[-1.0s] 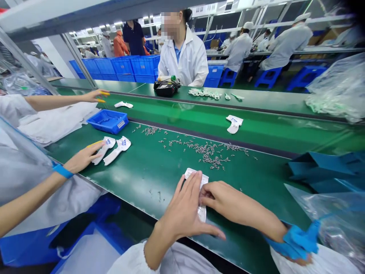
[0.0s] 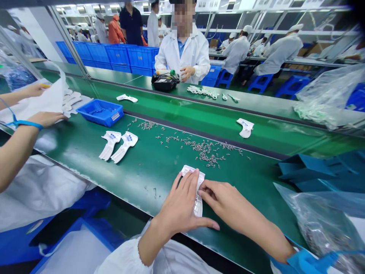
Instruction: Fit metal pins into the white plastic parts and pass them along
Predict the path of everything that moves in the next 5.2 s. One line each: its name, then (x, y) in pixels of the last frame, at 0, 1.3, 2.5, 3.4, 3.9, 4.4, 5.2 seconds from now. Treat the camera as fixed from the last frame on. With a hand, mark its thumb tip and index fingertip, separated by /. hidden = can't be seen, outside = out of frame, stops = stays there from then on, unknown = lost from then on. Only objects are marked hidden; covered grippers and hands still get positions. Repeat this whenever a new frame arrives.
white plastic part with blue print: (196, 189) (199, 184) (199, 192) (195, 190) (195, 188) (199, 185) (228, 113)
left hand: (221, 229)/(203, 173) (220, 226)/(203, 171) (198, 195)/(188, 168) (224, 233)/(207, 176) (220, 231)/(207, 174) (198, 203)/(200, 183) (226, 121)/(222, 115)
right hand: (201, 189)/(204, 200) (241, 200)/(237, 192) (198, 192)/(197, 193) (204, 199)/(207, 206) (201, 200)/(208, 202) (228, 165)/(225, 166) (218, 177)/(212, 171)

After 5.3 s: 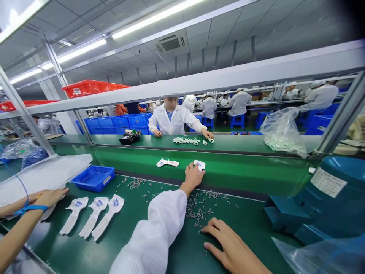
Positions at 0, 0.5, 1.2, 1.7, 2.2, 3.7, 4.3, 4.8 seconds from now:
white plastic part with blue print: (199, 167) (210, 177) stops
white plastic part with blue print: (110, 214) (116, 209) (180, 250) (179, 255) (178, 253) (179, 255) (175, 253) (169, 254)
left hand: (205, 171)/(200, 165) (119, 223)/(118, 214) outside/(192, 252) outside/(186, 239) outside/(186, 241) outside/(186, 240) outside/(187, 252) outside/(180, 257)
right hand: (206, 243)/(200, 234) (204, 235)/(199, 231) (190, 241)/(190, 239) (183, 260)/(181, 248) (183, 262)/(182, 252) (207, 253)/(207, 252) (202, 267)/outside (178, 264)/(179, 272)

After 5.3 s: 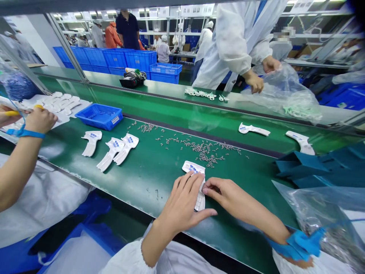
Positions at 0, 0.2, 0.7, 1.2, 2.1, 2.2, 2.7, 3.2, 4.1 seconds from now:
white plastic part with blue print: (198, 183) (198, 182) (199, 181) (199, 180) (234, 127) (236, 112) (240, 122) stops
white plastic part with blue print: (127, 148) (127, 148) (127, 148) (127, 148) (127, 148) (127, 148) (127, 148) (139, 157) (200, 185)
left hand: (219, 216)/(206, 178) (220, 216)/(207, 177) (221, 216)/(208, 177) (215, 214)/(207, 175) (200, 139)/(191, 117) (209, 122)/(203, 105) (196, 126)/(191, 118) (150, 171)/(148, 156) (224, 230)/(201, 165)
right hand: (203, 187)/(204, 195) (202, 187)/(202, 193) (203, 188)/(203, 194) (203, 188)/(204, 187) (234, 157)/(230, 159) (234, 159)/(231, 153) (246, 159)/(245, 155) (250, 163)/(249, 160) (207, 190)/(204, 181)

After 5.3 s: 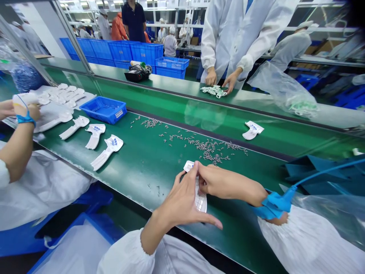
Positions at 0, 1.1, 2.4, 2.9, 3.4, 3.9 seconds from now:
white plastic part with blue print: (197, 186) (206, 182) (201, 186) (203, 188) stops
left hand: (222, 230)/(198, 161) (223, 229)/(201, 163) (224, 230)/(204, 164) (222, 232)/(208, 169) (234, 228)/(212, 170) (231, 226)/(213, 170)
right hand: (204, 186)/(200, 182) (226, 186)/(222, 191) (202, 191)/(201, 185) (205, 193)/(202, 184) (207, 191)/(204, 181) (208, 192)/(206, 187)

